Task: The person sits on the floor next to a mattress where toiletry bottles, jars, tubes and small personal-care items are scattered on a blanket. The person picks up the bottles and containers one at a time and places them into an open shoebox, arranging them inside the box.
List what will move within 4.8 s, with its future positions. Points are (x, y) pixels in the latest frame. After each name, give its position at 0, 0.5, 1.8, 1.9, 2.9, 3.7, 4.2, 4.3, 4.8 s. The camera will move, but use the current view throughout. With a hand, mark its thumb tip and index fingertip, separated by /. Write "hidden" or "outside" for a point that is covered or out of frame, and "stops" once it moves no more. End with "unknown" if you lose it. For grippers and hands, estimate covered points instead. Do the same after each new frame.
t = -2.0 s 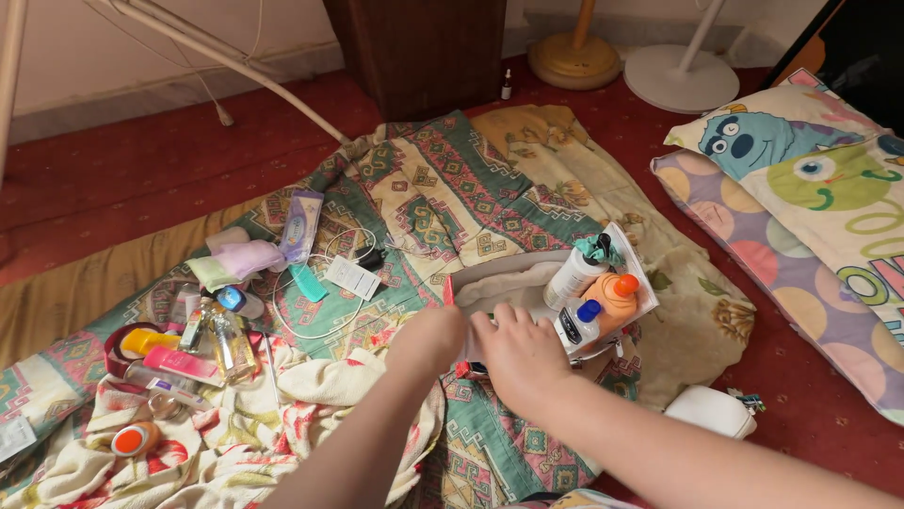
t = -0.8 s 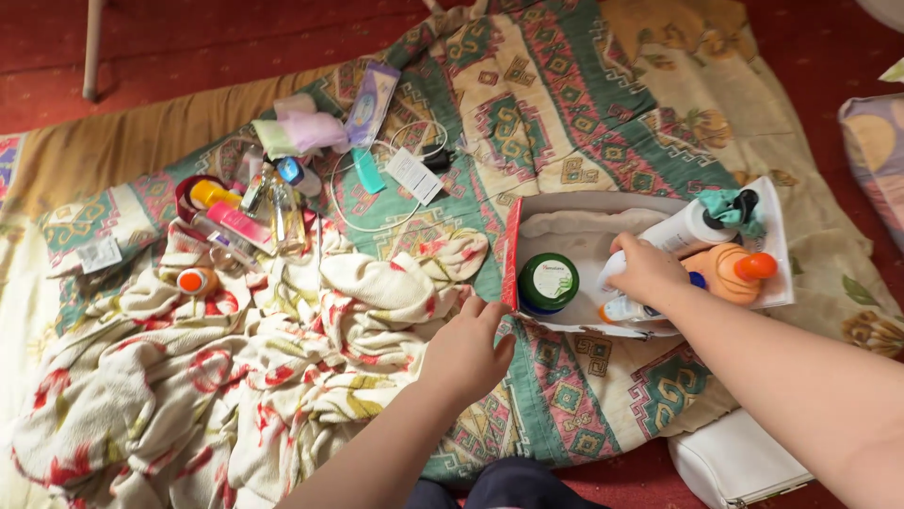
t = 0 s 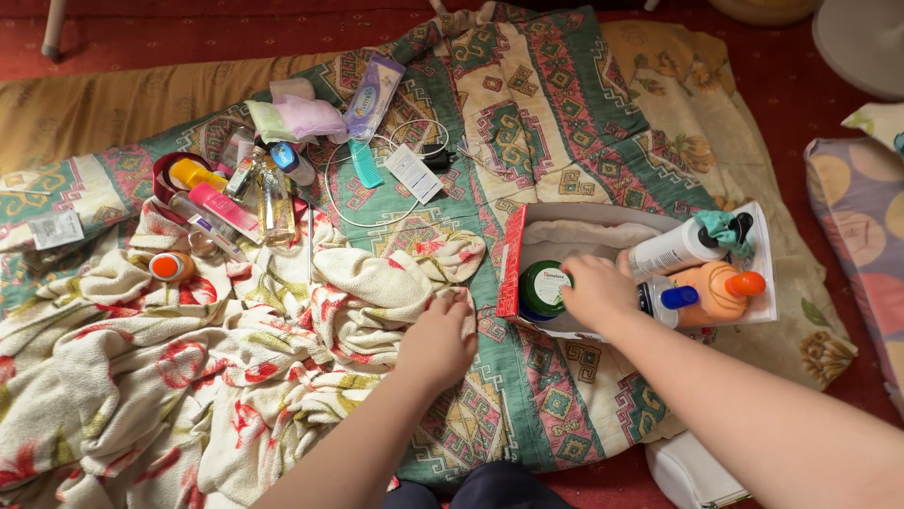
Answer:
small orange jar with orange lid: (169, 266) (169, 266) (363, 317) (382, 347) (568, 247) (576, 295) (584, 285) stops
small glass jar with gold lid: (202, 243) (202, 243) (216, 226) (220, 226) (403, 280) (543, 260) (582, 257) (581, 256) hidden
left hand: (475, 337)/(466, 310) (285, 311)/(276, 289) (232, 228)/(215, 219) (241, 239)/(217, 211) (414, 308)/(425, 254) (548, 278)/(537, 244) (575, 286)/(574, 231) (572, 287)/(575, 228) (518, 273)/(516, 226)
right hand: (563, 290)/(565, 270) (383, 309)/(378, 287) (388, 286)/(375, 302) (398, 312)/(390, 331) (569, 241)/(590, 215) (570, 304)/(580, 284) (558, 268)/(554, 250) (557, 273)/(557, 256) (599, 288)/(591, 268)

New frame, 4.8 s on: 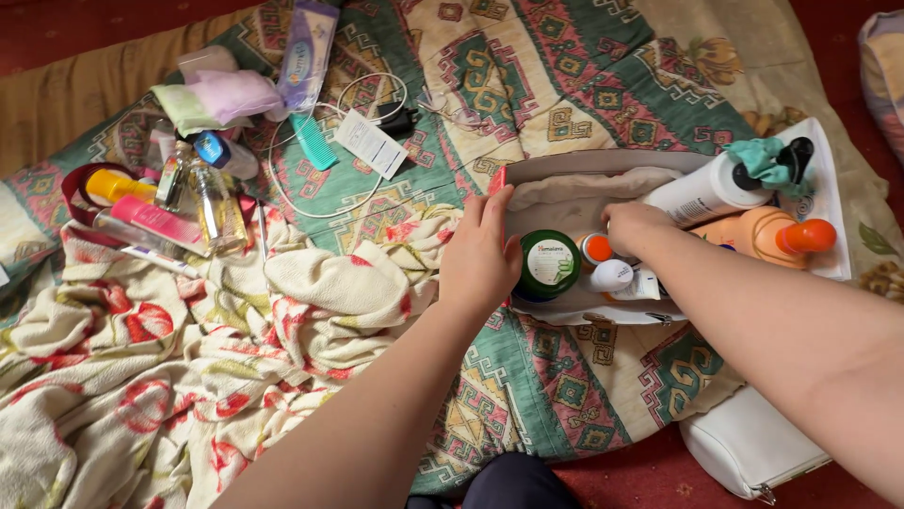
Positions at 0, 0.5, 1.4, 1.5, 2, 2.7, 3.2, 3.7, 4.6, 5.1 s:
red and white shoebox: (657, 233) (657, 233) (657, 233) (657, 233) (657, 233) (657, 233) (657, 233) (657, 233) (635, 236) (636, 236)
clear bottle of yellow oil with peach cap: (216, 205) (216, 205) (216, 205) (206, 185) (229, 168) (352, 241) (623, 176) (636, 179) (574, 186) (574, 186)
left hand: (516, 244)/(506, 187) (447, 253)/(427, 209) (319, 364)/(286, 351) (319, 357)/(286, 345) (308, 354)/(286, 347) (363, 304)/(327, 262) (554, 255)/(533, 176) (513, 289)/(499, 229) (507, 278)/(480, 258) (487, 291)/(482, 279)
right hand: (614, 240)/(603, 217) (623, 213)/(607, 195) (279, 191)/(273, 159) (263, 202)/(259, 167) (237, 219)/(235, 204) (401, 228)/(427, 194) (631, 174)/(688, 105) (628, 181)/(692, 131) (632, 235)/(674, 200) (641, 297)/(634, 293)

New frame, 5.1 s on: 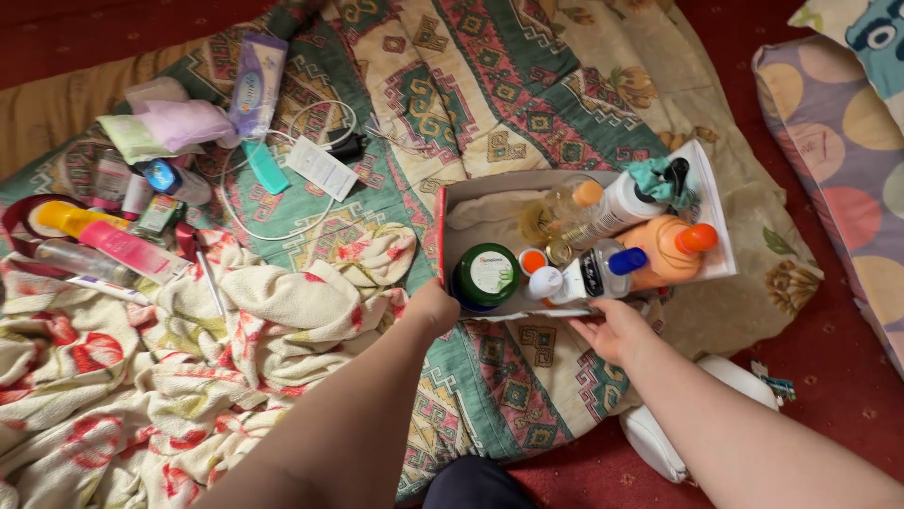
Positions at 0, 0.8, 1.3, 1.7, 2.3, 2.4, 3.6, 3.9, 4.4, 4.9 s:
red and white shoebox: (576, 243) (492, 232) (462, 214) (444, 212) (402, 207) stops
blue-capped deodorant stick: (171, 178) (171, 178) (171, 178) (171, 178) (171, 178) (171, 178) (301, 214) (368, 218) (393, 254) (409, 261)
left hand: (446, 302)/(442, 290) (374, 265)/(386, 263) (372, 263)/(382, 262) (378, 276)/(380, 270) (276, 268)/(280, 266) (263, 262)/(267, 256) (319, 248)/(330, 254) (376, 236)/(381, 201) (398, 271)/(412, 246) (406, 271)/(422, 246)
right hand: (589, 299)/(584, 295) (534, 307)/(532, 299) (526, 289)/(517, 288) (506, 285)/(506, 292) (426, 298)/(423, 312) (395, 298)/(396, 307) (342, 248)/(336, 177) (399, 251)/(407, 204) (421, 281)/(422, 242) (440, 281)/(441, 245)

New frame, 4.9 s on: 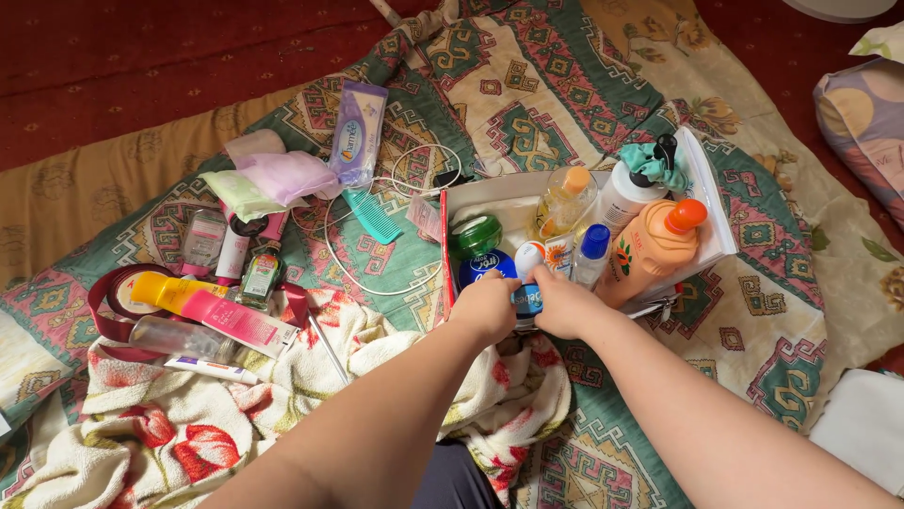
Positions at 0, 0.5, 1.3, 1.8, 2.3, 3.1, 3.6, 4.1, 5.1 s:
pink tube: (239, 322) (239, 322) (358, 249) (518, 195) (519, 201) (520, 210) stops
green jar with white label: (476, 235) (476, 235) (476, 235) (476, 235) (476, 235) (485, 255) (472, 223) stops
clear plastic spray bottle: (182, 339) (182, 339) (182, 339) (182, 339) (182, 339) (182, 339) (182, 339) (182, 339) (252, 248)
left hand: (510, 312)/(520, 284) (475, 286)/(483, 257) (363, 269)/(376, 275) (357, 261)/(364, 264) (447, 253)/(451, 248) (496, 292)/(504, 260) (487, 258)/(496, 226) (359, 272)/(349, 249) (274, 278)/(234, 217)
right hand: (540, 319)/(534, 281) (549, 301)/(548, 281) (441, 301)/(416, 235) (531, 196)/(534, 180) (515, 214)/(512, 200) (525, 302)/(530, 292) (516, 308)/(525, 294) (504, 282)/(504, 266) (532, 307)/(518, 295)

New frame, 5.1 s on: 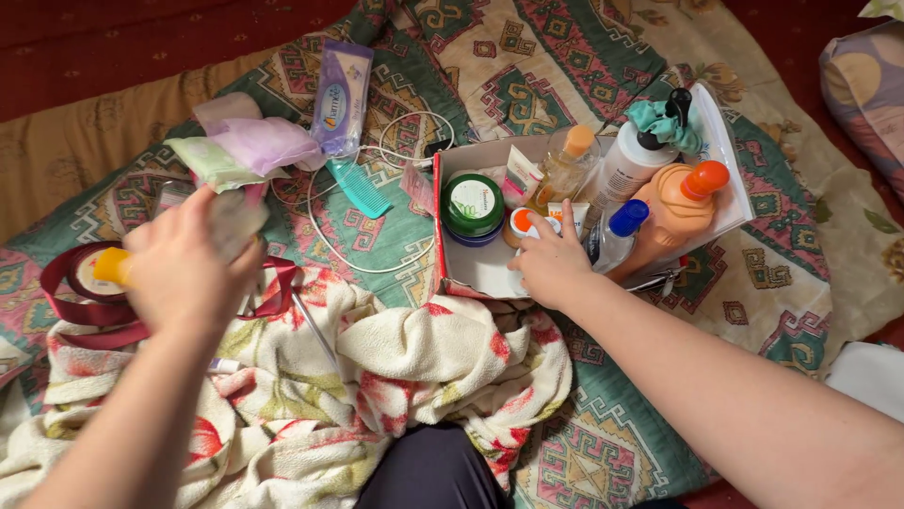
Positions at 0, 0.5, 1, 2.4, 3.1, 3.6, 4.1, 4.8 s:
pink tube: (520, 177) (520, 177) (520, 177) hidden (518, 158) stops
clear plastic spray bottle: (230, 223) (499, 238) (512, 238) (512, 236) (500, 252) stops
white and orange sunscreen tube: (569, 216) (569, 216) hidden (517, 168) (524, 192) (512, 185) (506, 167) (537, 200)
left hand: (255, 256)/(209, 190) (495, 251)/(492, 207) (495, 267)/(488, 213) (501, 272)/(493, 207) (516, 215)/(499, 169) (505, 200)/(494, 185) (501, 183)/(498, 162) (511, 208)/(529, 186)
right hand: (529, 285)/(514, 273) (527, 288)/(519, 261) (552, 230)/(551, 216) (543, 148)/(541, 146) (543, 174)/(540, 175) (532, 227)/(533, 213) (521, 238)/(519, 226) (537, 251)/(533, 252)

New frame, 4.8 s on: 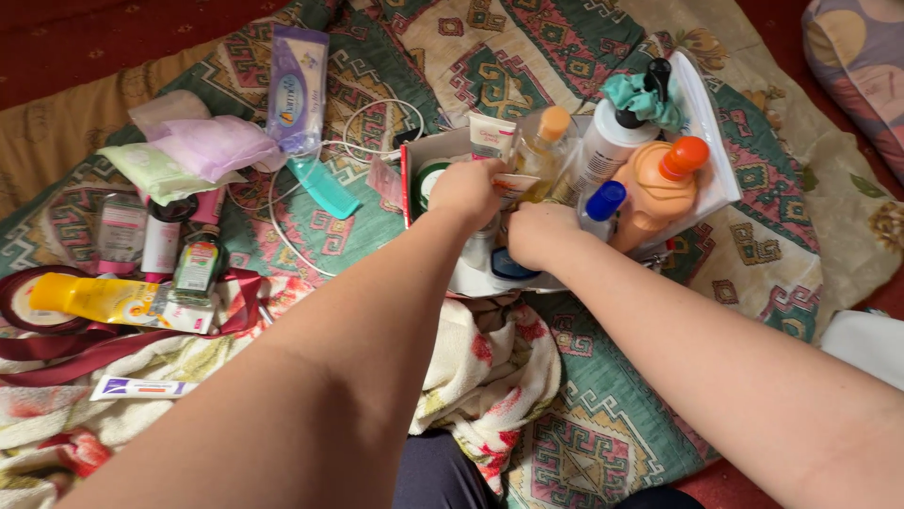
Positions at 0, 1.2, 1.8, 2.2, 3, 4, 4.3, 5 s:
white and orange sunscreen tube: (514, 187) (486, 202) stops
small clear packet with pink contents: (386, 182) (386, 182) (365, 196) (370, 198) (370, 193) (476, 126) (472, 122) hidden
left hand: (491, 194)/(509, 170) (414, 230)/(408, 249) (373, 213)/(362, 230) (380, 200)/(369, 211) (373, 201)/(370, 201) (399, 252)/(403, 231) (400, 257)/(401, 233) (224, 279)/(198, 270)
right hand: (521, 237)/(517, 238) (544, 169)/(560, 109) (520, 182)/(528, 124) (443, 260)/(448, 243) (455, 239)/(456, 224) (503, 119)/(491, 108) (512, 142)/(501, 136) (420, 211)/(410, 198)

